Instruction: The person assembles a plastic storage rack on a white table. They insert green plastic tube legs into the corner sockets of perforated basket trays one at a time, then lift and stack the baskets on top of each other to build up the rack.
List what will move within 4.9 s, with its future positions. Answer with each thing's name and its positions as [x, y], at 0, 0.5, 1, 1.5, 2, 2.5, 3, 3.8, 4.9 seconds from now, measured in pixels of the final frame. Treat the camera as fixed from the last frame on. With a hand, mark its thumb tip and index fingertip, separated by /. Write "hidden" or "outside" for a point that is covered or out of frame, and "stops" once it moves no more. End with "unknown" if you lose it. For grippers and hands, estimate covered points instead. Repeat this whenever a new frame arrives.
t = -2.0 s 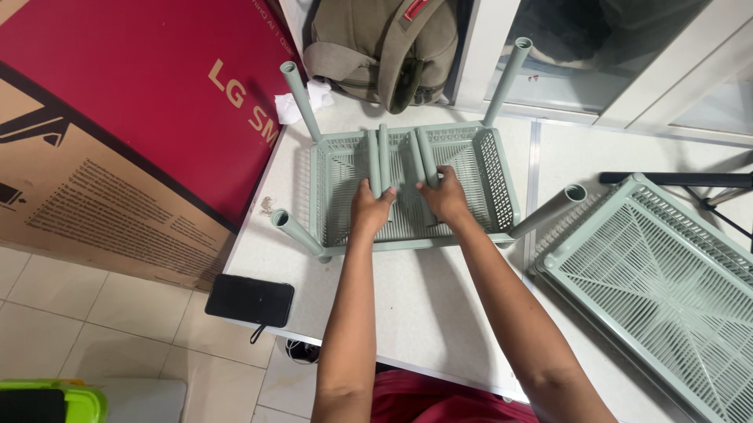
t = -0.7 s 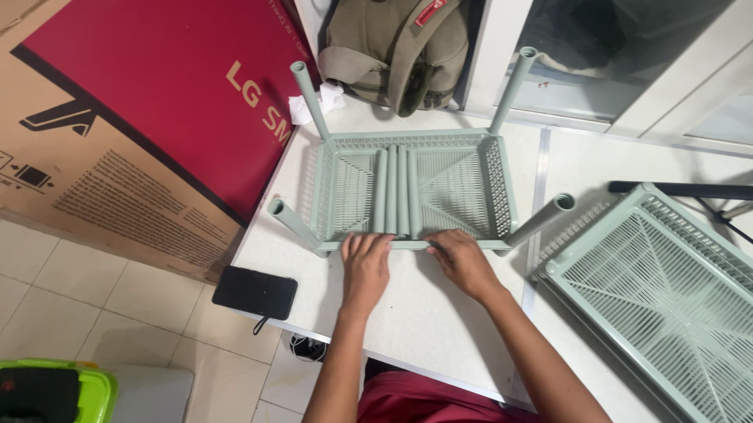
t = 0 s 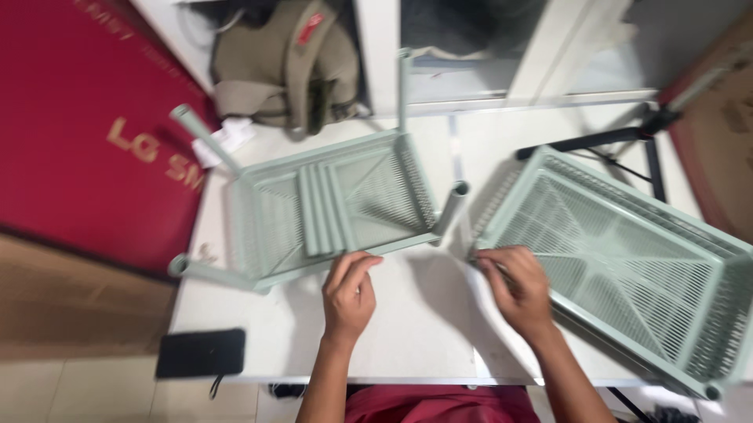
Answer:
green basket tray with four legs: [332, 209] [332, 209] [340, 212] [354, 197] [360, 207] stops
green perforated basket tray: [612, 261] [603, 261] stops
left hand: [361, 268]/[375, 259] [465, 235]/[440, 224] [456, 219]/[463, 205] [476, 215]/[474, 196] [509, 271]/[512, 239] [491, 235]/[492, 205] [492, 231]/[497, 205] [492, 242]/[501, 216] [496, 237]/[503, 223]
right hand: [486, 265]/[481, 255] [555, 290]/[555, 283] [544, 295]/[552, 295] [562, 297]/[567, 296] [716, 323]/outside [715, 337]/[732, 345] [720, 338]/[732, 343] [726, 340]/[735, 352] [732, 341]/[741, 354]

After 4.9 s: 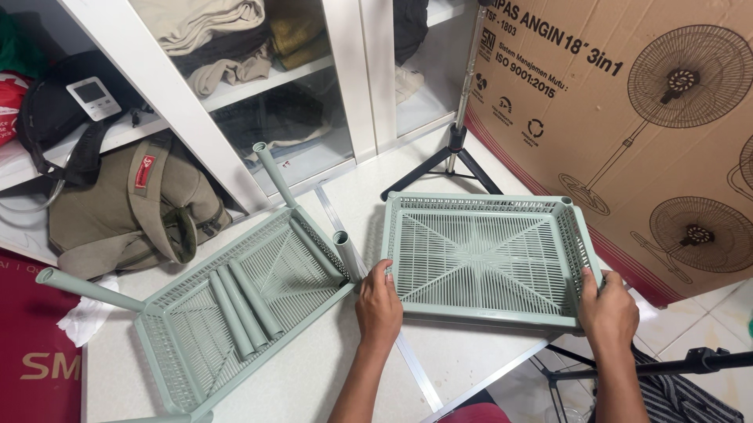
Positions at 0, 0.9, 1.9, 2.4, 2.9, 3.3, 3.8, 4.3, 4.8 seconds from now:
green perforated basket tray: [482, 257] [487, 247] [462, 186] [338, 186] [197, 245] [149, 270] [149, 263] [161, 273] [174, 272]
left hand: [389, 278]/[389, 262] [406, 285]/[391, 260] [407, 305]/[385, 296] [297, 332]/[205, 347] [314, 319]/[302, 310] [254, 333]/[230, 302] [224, 306]/[207, 275] [215, 324]/[204, 291] [215, 325]/[213, 291]
right hand: [586, 272]/[600, 278] [600, 269]/[608, 277] [595, 241]/[567, 229] [492, 220]/[468, 215] [391, 244]/[367, 248] [382, 245]/[368, 227] [353, 240]/[341, 230] [351, 262]/[342, 250] [350, 272]/[340, 259]

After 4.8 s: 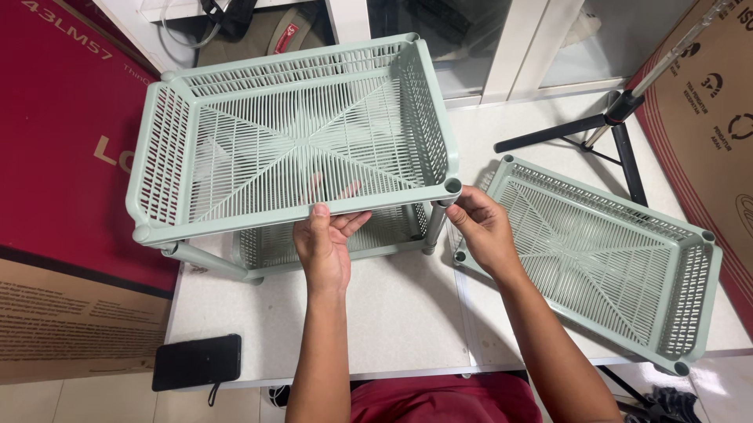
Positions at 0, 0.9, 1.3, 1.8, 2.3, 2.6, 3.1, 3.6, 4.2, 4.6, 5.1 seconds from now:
left hand: [319, 203]/[321, 173] [328, 208]/[328, 179] [329, 208]/[331, 180] [398, 235]/[398, 241] [449, 216]/[447, 187] [457, 225]/[453, 191] [450, 218]/[450, 193] [454, 217]/[450, 187] [447, 214]/[446, 182] [457, 224]/[454, 194] [458, 227]/[453, 193]
right hand: [448, 207]/[442, 191] [455, 210]/[451, 194] [456, 207]/[451, 191] [472, 192]/[443, 193] [463, 181]/[432, 192] [464, 181]/[425, 195] [455, 184]/[425, 198] [459, 184]/[426, 196] [449, 193]/[422, 187] [461, 199]/[430, 199] [460, 201]/[432, 197]

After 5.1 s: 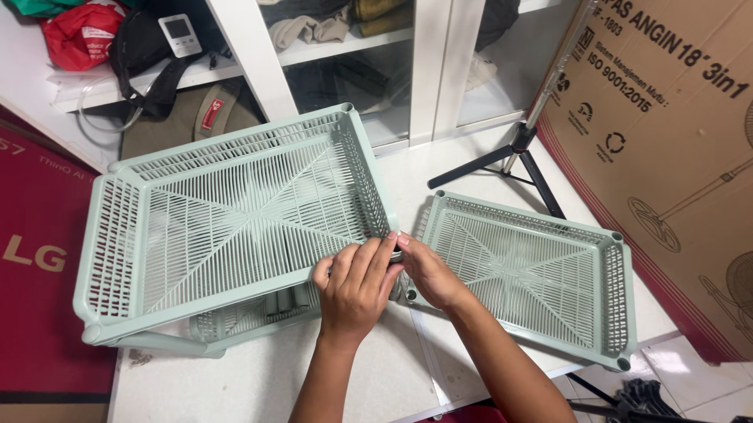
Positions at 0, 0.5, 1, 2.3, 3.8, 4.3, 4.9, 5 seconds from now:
green perforated basket tray: [245, 221] [246, 221] [247, 220] [246, 222] [247, 220] [247, 221] [250, 216] [259, 208]
left hand: [402, 263]/[390, 234] [397, 266]/[383, 233] [400, 265]/[382, 238] [383, 249]/[389, 232] [385, 248]/[393, 234] [379, 246]/[402, 244] [388, 244]/[407, 241] [390, 242]/[410, 238]
right hand: [403, 238]/[379, 238] [392, 242]/[376, 256] [400, 228]/[377, 238] [400, 231]/[383, 238] [401, 238]/[380, 244] [397, 235]/[386, 229] [402, 238]/[390, 247] [404, 236]/[394, 244]

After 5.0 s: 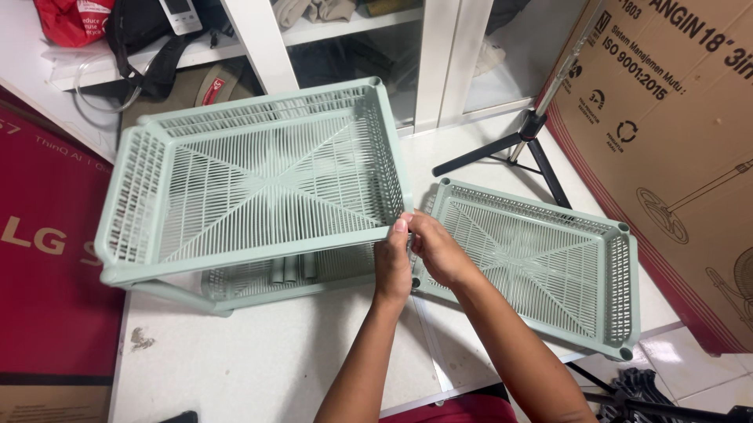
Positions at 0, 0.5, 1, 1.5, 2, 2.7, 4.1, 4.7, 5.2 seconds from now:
left hand: [398, 223]/[417, 220] [396, 228]/[416, 236] [391, 228]/[414, 233] [394, 227]/[415, 225] [394, 228]/[413, 226] [374, 222]/[398, 208] [390, 225]/[405, 226] [415, 261]/[403, 247] [405, 273]/[402, 268]
right hand: [411, 218]/[401, 226] [408, 222]/[400, 233] [407, 218]/[400, 233] [404, 218]/[394, 231] [404, 219]/[393, 233] [407, 214]/[399, 197] [406, 220]/[390, 204] [427, 224]/[413, 217] [416, 271]/[406, 250]

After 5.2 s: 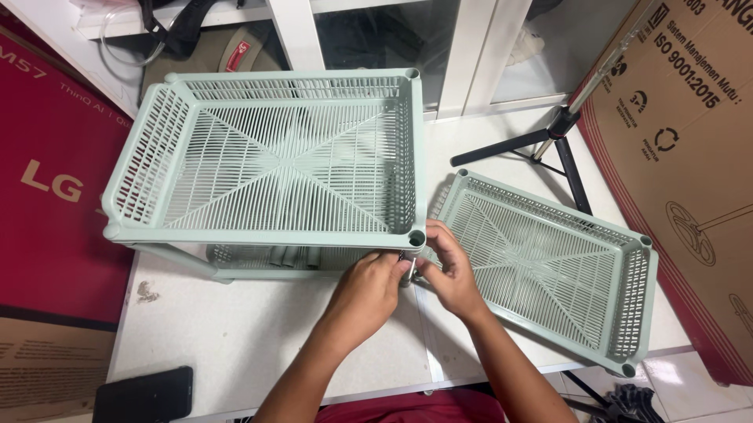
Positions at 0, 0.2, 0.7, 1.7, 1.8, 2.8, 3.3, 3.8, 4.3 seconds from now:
green perforated basket tray: [282, 165] [281, 165] [277, 164] [274, 165] [274, 165] [270, 166] [272, 162] [271, 158] [270, 156]
left hand: [407, 263]/[405, 257] [404, 280]/[392, 285] [394, 246]/[436, 220] [391, 246]/[433, 224] [392, 245]/[434, 224] [416, 250]/[426, 229] [420, 248]/[424, 231] [426, 234]/[426, 213] [422, 223]/[424, 207]
right hand: [419, 262]/[411, 240] [398, 267]/[402, 242] [400, 248]/[399, 254] [395, 257]/[395, 256] [396, 254]/[393, 247] [406, 256]/[398, 243] [395, 260]/[387, 246] [394, 242]/[390, 239] [391, 234]/[393, 235]

